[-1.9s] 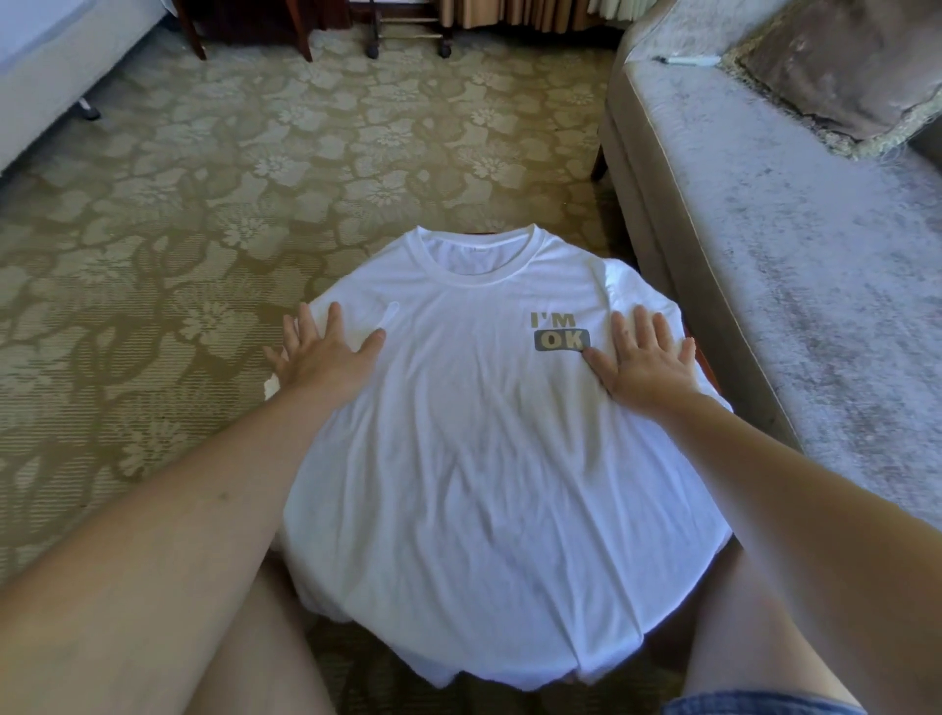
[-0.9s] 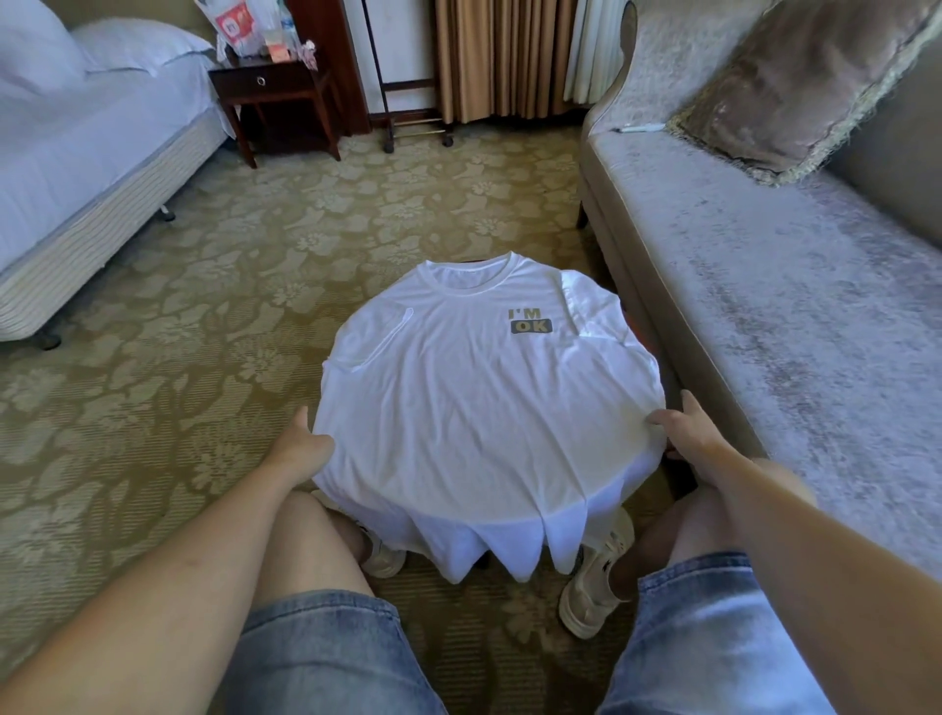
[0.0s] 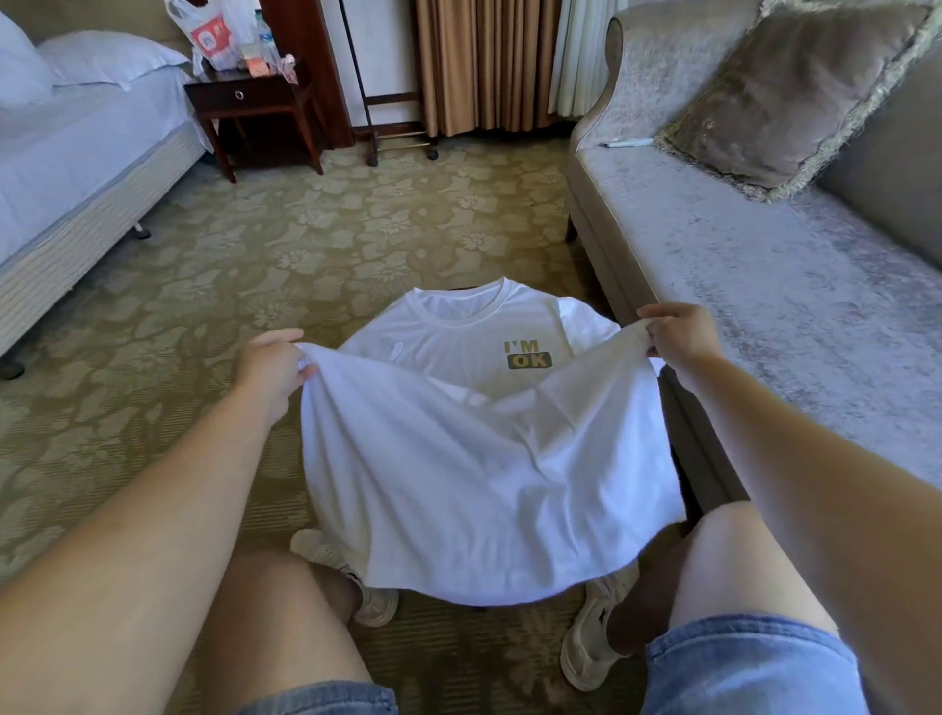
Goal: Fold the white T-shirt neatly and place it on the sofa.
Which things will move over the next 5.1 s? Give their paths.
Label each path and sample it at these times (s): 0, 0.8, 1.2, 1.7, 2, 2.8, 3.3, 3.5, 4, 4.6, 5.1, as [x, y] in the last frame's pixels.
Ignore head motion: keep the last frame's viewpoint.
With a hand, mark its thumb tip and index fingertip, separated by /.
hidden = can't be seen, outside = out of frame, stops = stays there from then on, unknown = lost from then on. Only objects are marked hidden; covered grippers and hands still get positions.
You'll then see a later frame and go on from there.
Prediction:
white T-shirt: [486, 435] [483, 420] [480, 430] [488, 435] [490, 436] [488, 430] [485, 428] [487, 428] [485, 429] [486, 446] [487, 472]
left hand: [301, 363]/[307, 333] [348, 444]/[286, 431] [325, 500]/[300, 434] [319, 513]/[333, 479] [313, 476]/[329, 469] [284, 465]/[297, 461] [290, 461]/[305, 467] [303, 471]/[321, 473] [325, 489]/[329, 481] [291, 492]/[308, 473] [218, 522]/[232, 497]
right hand: [664, 331]/[638, 318] [636, 419]/[678, 408] [671, 470]/[691, 420] [703, 473]/[687, 438] [714, 451]/[703, 440] [685, 459]/[679, 455] [687, 456]/[667, 445] [687, 445]/[676, 449] [692, 467]/[669, 449] [713, 444]/[694, 432] [788, 447]/[774, 425]

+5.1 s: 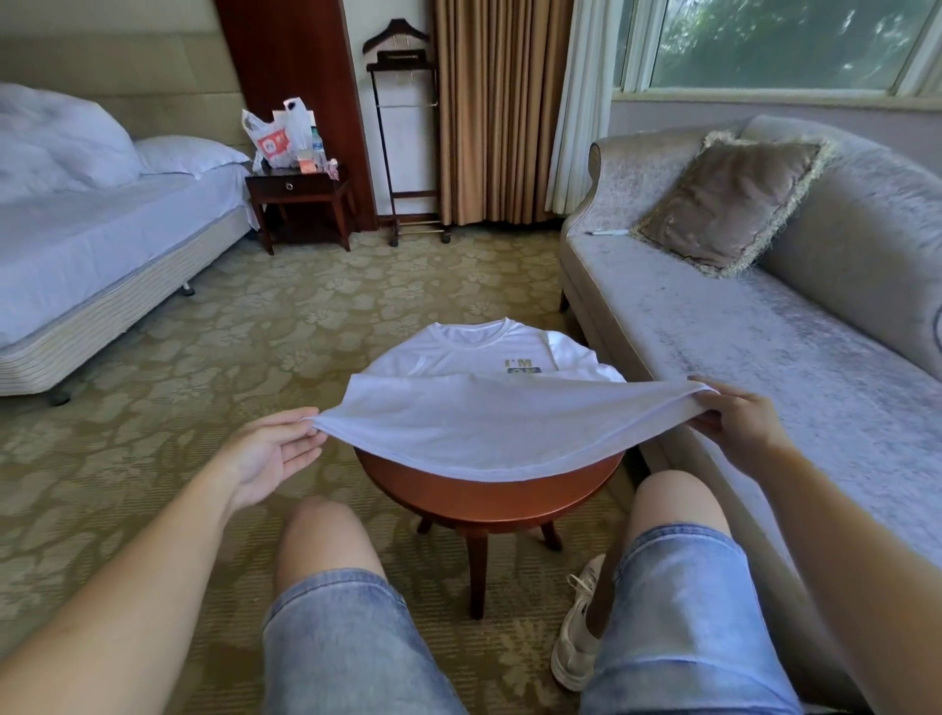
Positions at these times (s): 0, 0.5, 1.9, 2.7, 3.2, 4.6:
white T-shirt: [493, 405] [497, 420] [489, 391] [497, 449] [501, 416] [483, 391]
left hand: [311, 429]/[321, 413] [298, 419]/[308, 426] [301, 396]/[309, 398] [284, 474]/[297, 470] [313, 349]/[321, 347] [417, 353]/[397, 340]
right hand: [695, 398]/[686, 383] [703, 441]/[681, 431] [681, 375]/[669, 376] [721, 423]/[715, 432] [689, 337]/[680, 351] [528, 360]/[543, 347]

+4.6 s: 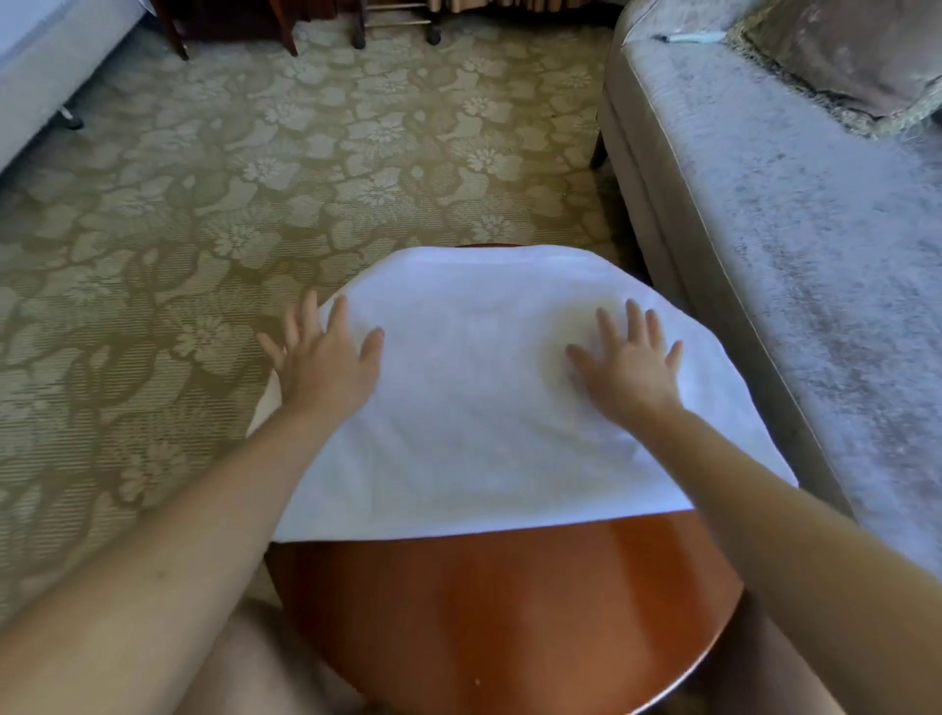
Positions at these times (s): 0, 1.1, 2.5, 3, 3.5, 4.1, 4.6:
white T-shirt: [493, 395] [509, 428] [493, 435] [426, 463] [555, 466] [549, 424] [544, 438]
left hand: [374, 326]/[339, 294] [349, 432]/[269, 407] [324, 461]/[318, 397] [204, 428]/[207, 365] [548, 394]/[496, 309] [549, 475]/[519, 413] [522, 480]/[480, 414]
right hand: [575, 342]/[601, 307] [595, 418]/[625, 373] [556, 445]/[576, 380] [492, 435]/[519, 379] [691, 412]/[652, 447] [646, 455]/[655, 416] [591, 483]/[584, 479]

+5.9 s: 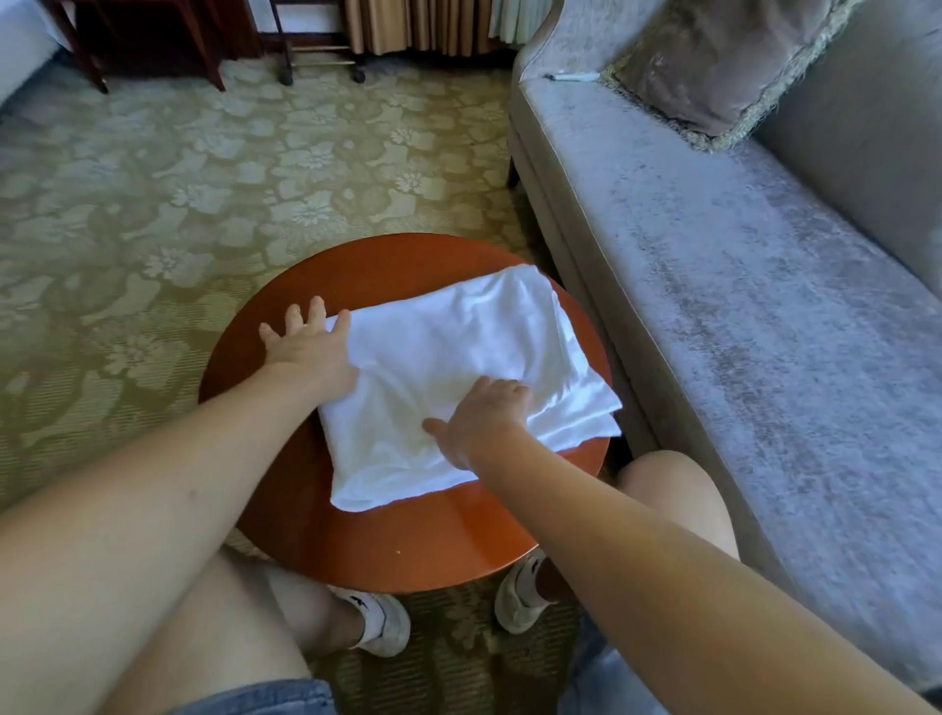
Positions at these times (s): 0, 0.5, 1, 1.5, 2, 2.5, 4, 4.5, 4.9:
white T-shirt: [449, 376] [438, 390] [432, 391] [433, 394] [440, 403] [437, 404] [534, 456] [811, 525] [879, 509]
left hand: [368, 364]/[344, 307] [389, 395]/[344, 362] [387, 394]/[333, 362] [385, 394]/[335, 363] [368, 388]/[307, 352] [357, 371]/[309, 317] [421, 371]/[401, 301] [703, 410]/[683, 295] [787, 389]/[762, 287]
right hand: [436, 411]/[495, 387] [507, 395]/[536, 365] [521, 356]/[579, 315] [537, 366]/[534, 313] [545, 390]/[537, 356] [539, 376]/[537, 363] [706, 394]/[687, 328] outside outside

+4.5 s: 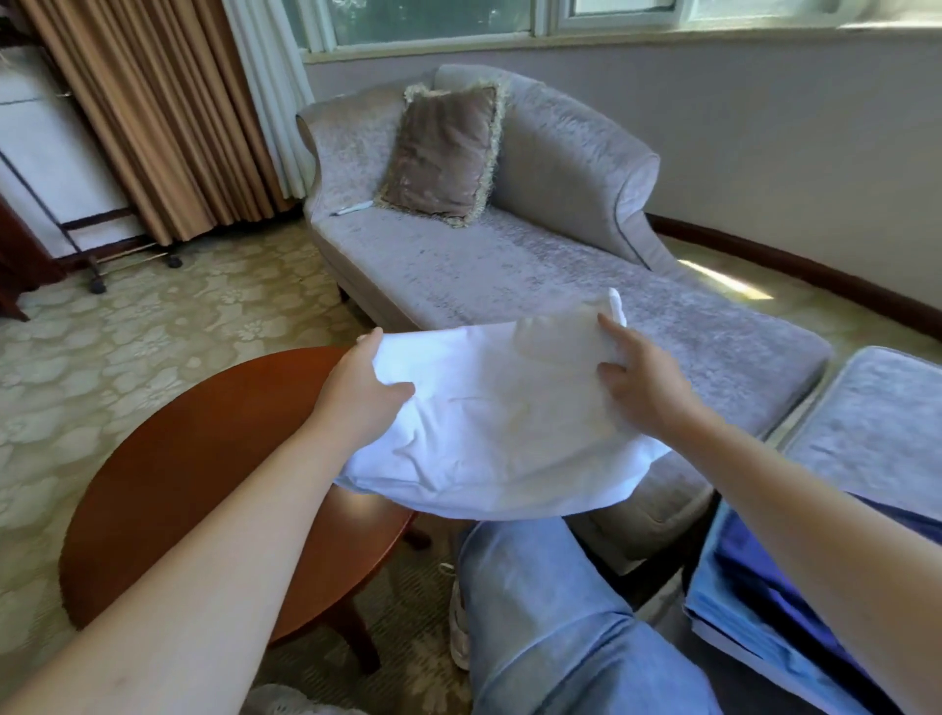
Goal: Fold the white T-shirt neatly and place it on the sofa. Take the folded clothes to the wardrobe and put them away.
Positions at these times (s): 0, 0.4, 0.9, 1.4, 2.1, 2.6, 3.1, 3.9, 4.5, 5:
white T-shirt: [500, 413] [544, 389] [478, 349] [857, 451] outside [900, 648] [886, 645] [906, 656] [907, 655] [867, 659]
stack of folded blue and dark clothes: [780, 604] [780, 604] [780, 604] [780, 604] [780, 604] [780, 604] [780, 604] [866, 491] [908, 482] [856, 490]
left hand: [409, 376]/[375, 321] [465, 347]/[435, 300] [410, 329]/[389, 294] [714, 373]/[684, 309] [797, 499]/[763, 445] [830, 512]/[766, 456] [840, 526]/[775, 453] [838, 531]/[784, 430] [825, 495]/[779, 399] [792, 511]/[763, 445]
right hand: [608, 361]/[601, 309] [642, 348]/[645, 298] [553, 306]/[558, 267] outside outside outside outside outside outside outside

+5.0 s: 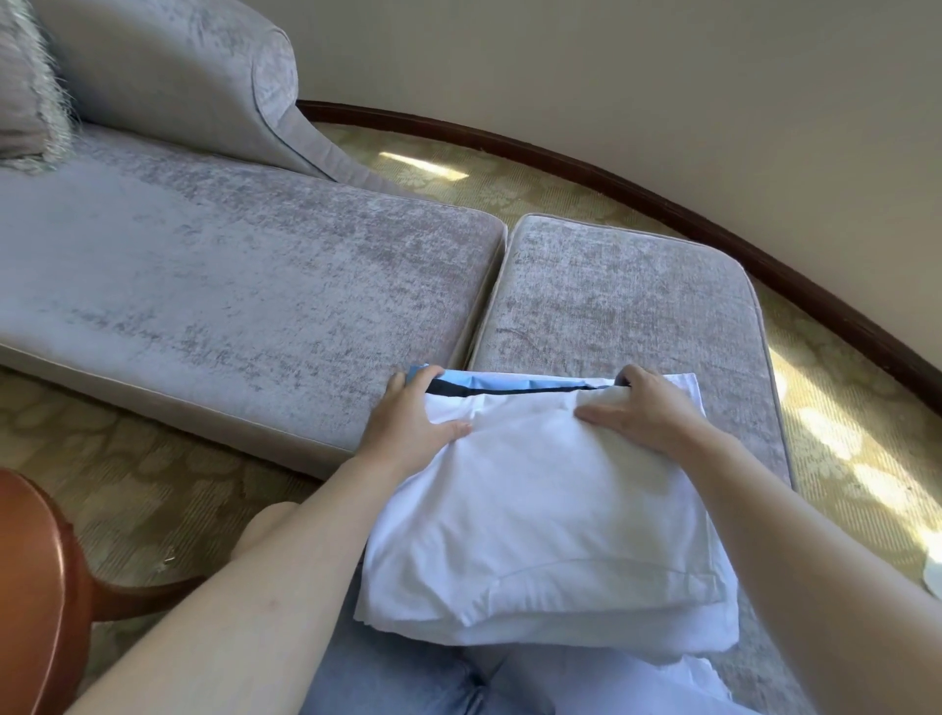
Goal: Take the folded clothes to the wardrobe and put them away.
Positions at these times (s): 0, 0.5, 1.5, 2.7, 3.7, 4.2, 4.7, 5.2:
white T-shirt: [545, 516] [546, 522] [543, 524] [330, 406] outside outside outside outside
stack of folded blue and dark clothes: [508, 383] [521, 384] [522, 387] [220, 167] outside outside outside outside
left hand: [472, 422]/[441, 366] [476, 430]/[443, 375] [468, 414]/[433, 344] [112, 245]/[5, 145] outside outside outside outside
right hand: [577, 409]/[613, 394] [585, 417]/[614, 395] [603, 422]/[629, 357] [450, 219]/[458, 192] outside/[21, 106] outside outside outside

